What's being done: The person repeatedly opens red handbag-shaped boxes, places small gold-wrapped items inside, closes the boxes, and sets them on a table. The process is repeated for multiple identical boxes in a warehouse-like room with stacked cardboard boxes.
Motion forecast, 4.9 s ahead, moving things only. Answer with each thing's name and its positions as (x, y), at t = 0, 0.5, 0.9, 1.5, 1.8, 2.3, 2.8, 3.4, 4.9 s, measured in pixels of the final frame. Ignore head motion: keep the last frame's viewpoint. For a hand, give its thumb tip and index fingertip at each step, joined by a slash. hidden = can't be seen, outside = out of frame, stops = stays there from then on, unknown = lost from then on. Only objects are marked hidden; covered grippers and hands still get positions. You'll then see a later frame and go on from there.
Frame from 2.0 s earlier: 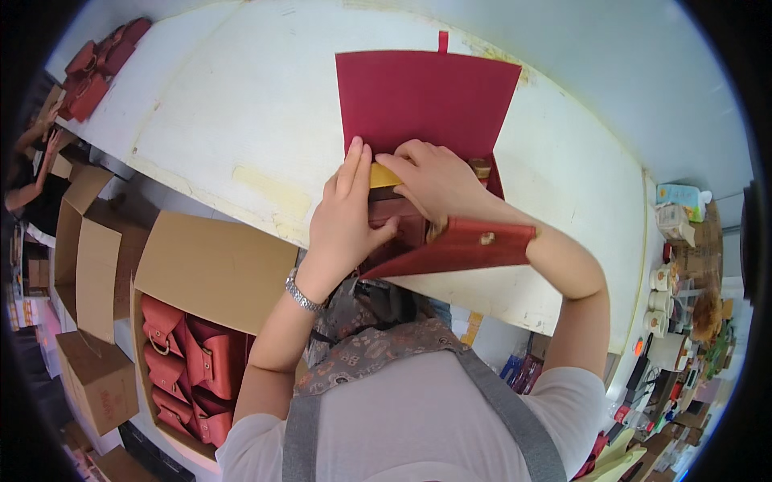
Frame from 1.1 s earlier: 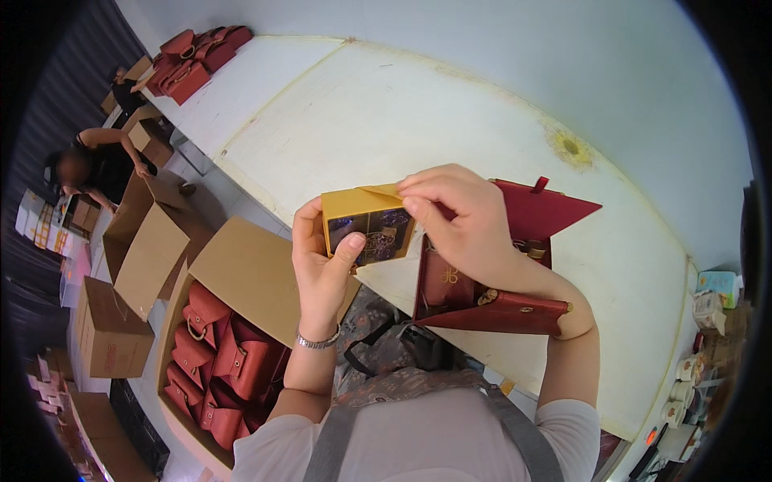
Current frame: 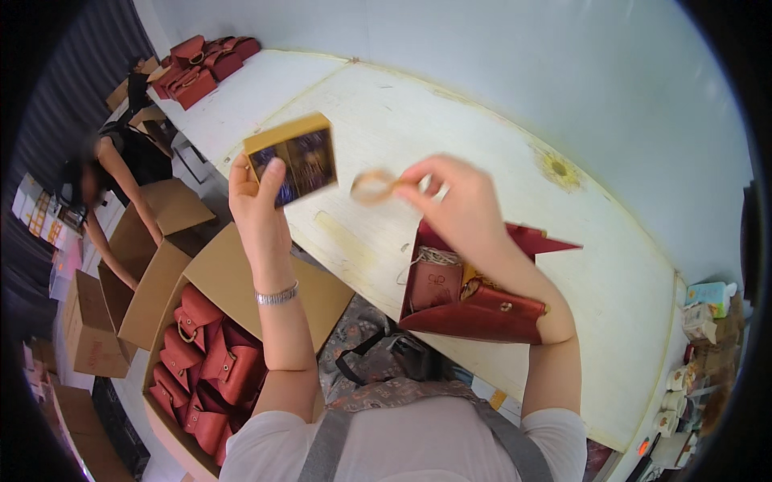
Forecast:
gold chocolate box with clear window: (292, 160) (383, 233) (350, 245) (309, 310) (313, 361) (346, 315) (314, 268) (409, 358) (475, 231)
gold ribbon loop with bow: (376, 187) (354, 196) (334, 216) (301, 298) (302, 361) (339, 277) (276, 241) (384, 364) (453, 232)
left hand: (276, 155)/(269, 137) (374, 212)/(359, 172) (353, 233)/(339, 196) (282, 292)/(269, 214) (252, 340)/(315, 263) (306, 282)/(325, 265) (321, 254)/(289, 232) (390, 358)/(371, 301) (423, 273)/(431, 258)
right hand: (399, 193)/(410, 183) (385, 213)/(386, 206) (367, 240)/(372, 238) (372, 344)/(355, 305) (368, 400)/(380, 388) (353, 373)/(363, 317) (375, 316)/(363, 316) (425, 376)/(444, 323) (479, 246)/(480, 218)

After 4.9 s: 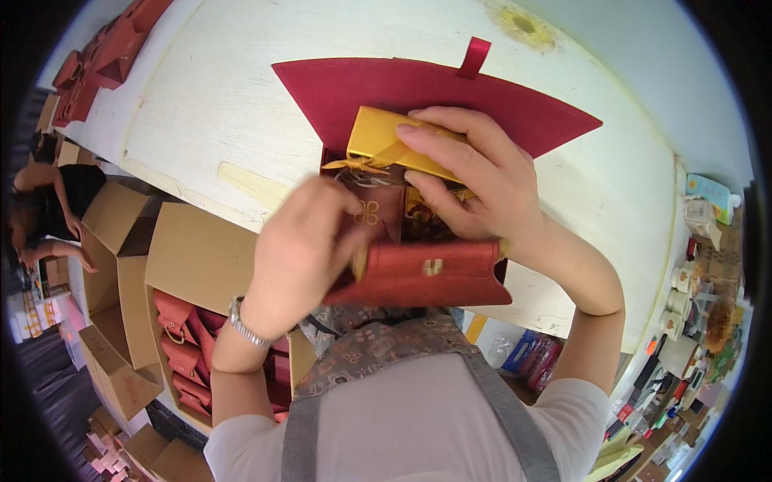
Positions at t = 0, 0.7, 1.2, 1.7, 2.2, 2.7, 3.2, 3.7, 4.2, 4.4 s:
gold chocolate box with clear window: (404, 149) (405, 126) (374, 147) (326, 181) (357, 186) hidden hidden hidden (357, 201) (357, 201)
gold ribbon loop with bow: (364, 163) (363, 127) (350, 162) (326, 207) (351, 196) hidden hidden hidden hidden hidden
left hand: (348, 223)/(347, 204) (352, 225)/(355, 210) (361, 260)/(364, 209) (350, 274)/(359, 230) (342, 268)/(358, 233) (348, 253)/(353, 242) (351, 247)/(352, 223) (308, 198)/(311, 180) (358, 290)/(344, 260) (365, 313)/(345, 308)
right hand: (419, 169)/(405, 130) (414, 146)/(409, 100) (395, 171)/(379, 133) (368, 201)/(344, 164) (391, 196)/(369, 165) (422, 233)/(393, 195) (362, 184)/(330, 165) (505, 352)/(456, 286) (473, 227)/(466, 187) (490, 247)/(515, 203)

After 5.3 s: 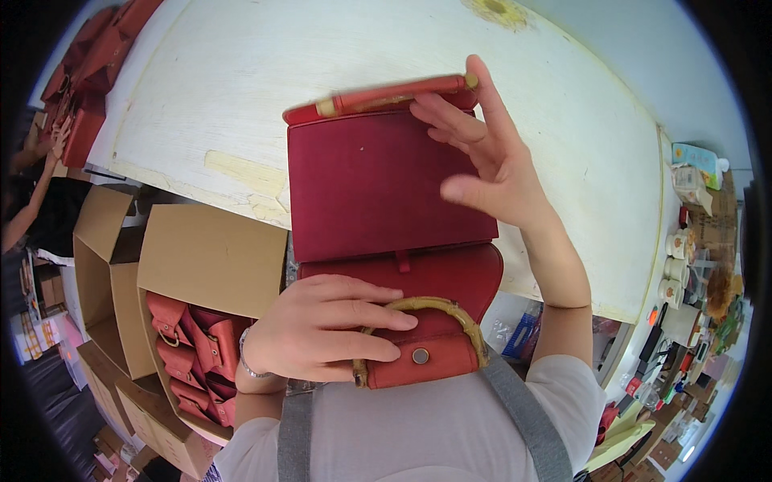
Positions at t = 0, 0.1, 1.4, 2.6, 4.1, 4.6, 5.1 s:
red handbag-shaped box: (393, 199) (388, 198) (399, 176) (389, 167) (399, 181) (387, 197) (365, 186)
left hand: (368, 376)/(391, 348) (368, 381)/(394, 357) (359, 229)/(392, 241) (362, 165)/(372, 160) (372, 176)/(374, 133) (399, 306)/(416, 262) (422, 283)/(433, 242)
right hand: (441, 205)/(469, 69) (435, 223)/(480, 50) (423, 74)/(411, 51) outside (450, 217)/(427, 200) (436, 204)/(419, 187) (457, 203)/(448, 186)

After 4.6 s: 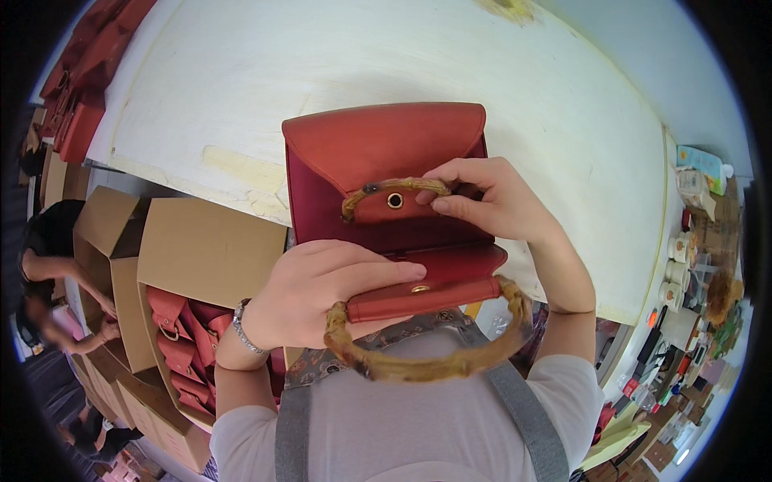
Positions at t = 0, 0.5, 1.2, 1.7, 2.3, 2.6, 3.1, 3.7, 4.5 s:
red handbag-shaped box: (388, 199) (369, 184) (367, 187) (352, 204) (390, 188) (391, 200) (398, 173) (400, 177) (397, 185)
left hand: (399, 309)/(416, 266) (422, 287)/(435, 246) (446, 253)/(452, 242) (441, 321)/(440, 310) (388, 200)/(411, 160) (392, 320)/(413, 281) (402, 198)/(397, 130) (399, 170)/(377, 142) (327, 228)/(297, 175)
right hand: (438, 204)/(422, 185) (460, 202)/(451, 184) (443, 192)/(432, 171) (455, 225)/(434, 201) (474, 203)/(456, 198) (439, 232)/(433, 216) outside outside (434, 264)/(443, 253)

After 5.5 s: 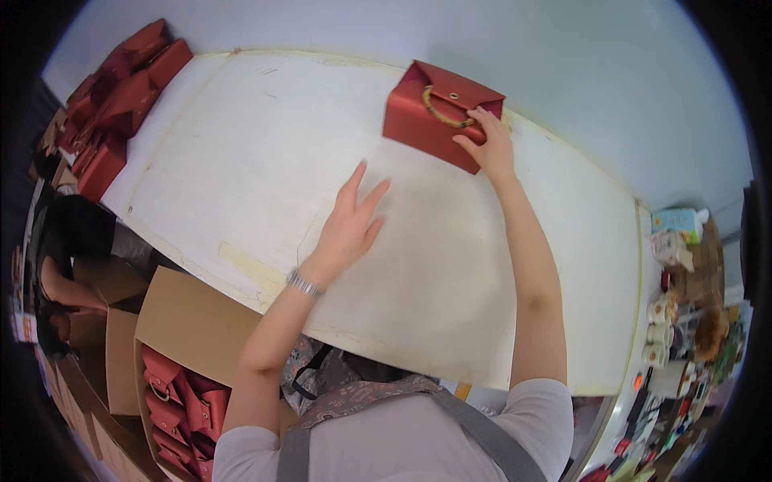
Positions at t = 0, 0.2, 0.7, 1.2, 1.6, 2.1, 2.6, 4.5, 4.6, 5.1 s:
red handbag-shaped box: (442, 116) (445, 95) (443, 86) (448, 98) stops
red handbag-shaped box: (207, 407) (207, 407) (210, 405) (219, 407) (172, 409) (373, 303) (391, 290) (435, 259) (441, 260) (413, 317)
left hand: (376, 220)/(383, 183) (283, 278)/(276, 252) (207, 388)/(190, 408) (208, 424)/(226, 428) (167, 440)/(181, 435) (335, 407)/(329, 389) (403, 400)/(415, 365) (313, 158)/(325, 142) (409, 160)/(415, 166) (339, 279)/(350, 244)
right hand: (458, 139)/(471, 113) (464, 111)/(473, 90) (452, 128)/(453, 105) (249, 331)/(230, 336) (228, 405)/(196, 402) (435, 156)/(444, 162) (408, 223)/(406, 216) (557, 194)/(545, 186) (560, 202)/(545, 183) (450, 217)/(424, 192)

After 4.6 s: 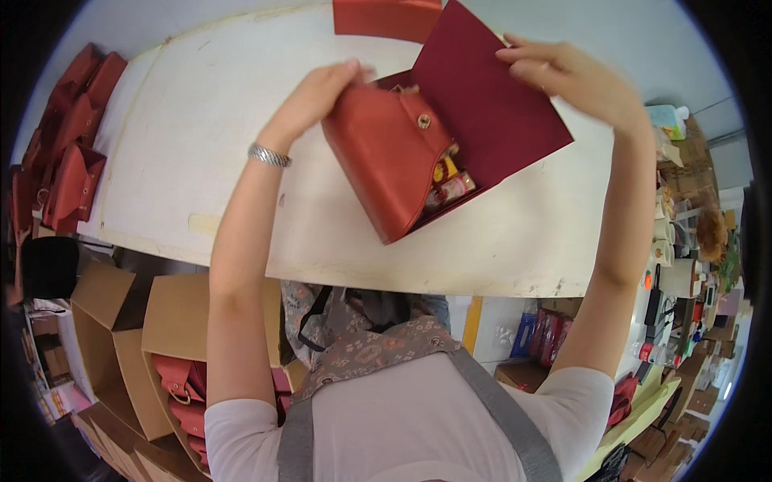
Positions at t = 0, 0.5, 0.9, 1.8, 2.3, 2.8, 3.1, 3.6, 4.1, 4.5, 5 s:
red handbag-shaped box: (404, 157) (382, 217) (368, 210) stops
gold chocolate box with clear window: hidden (322, 194) (322, 194) (330, 192) (341, 123) (307, 242) (264, 314) (198, 352) (286, 322) (304, 348) (286, 345)
gold ribbon loop with bow: hidden hidden hidden (340, 185) (384, 106) (344, 201) (322, 251) (313, 259) (254, 284) (258, 294) (249, 314)
left hand: (348, 68)/(358, 77) (302, 205)/(301, 161) (293, 180)/(297, 132) (294, 175)/(299, 134) (265, 180)/(291, 138) (323, 290)/(250, 220) (263, 328)/(232, 254) (185, 387)/(155, 313) (286, 303)/(250, 263) (305, 335)/(261, 274) (286, 328)/(259, 292)
right hand: (520, 73)/(499, 60) (401, 107)/(364, 85) (359, 213)/(368, 175) (356, 201)/(356, 185) (404, 125)/(420, 120) (369, 220)/(378, 202) (351, 227)/(359, 219) (309, 248)/(284, 223) (265, 296)/(268, 286) (268, 301)/(274, 298) (274, 329)/(280, 314)

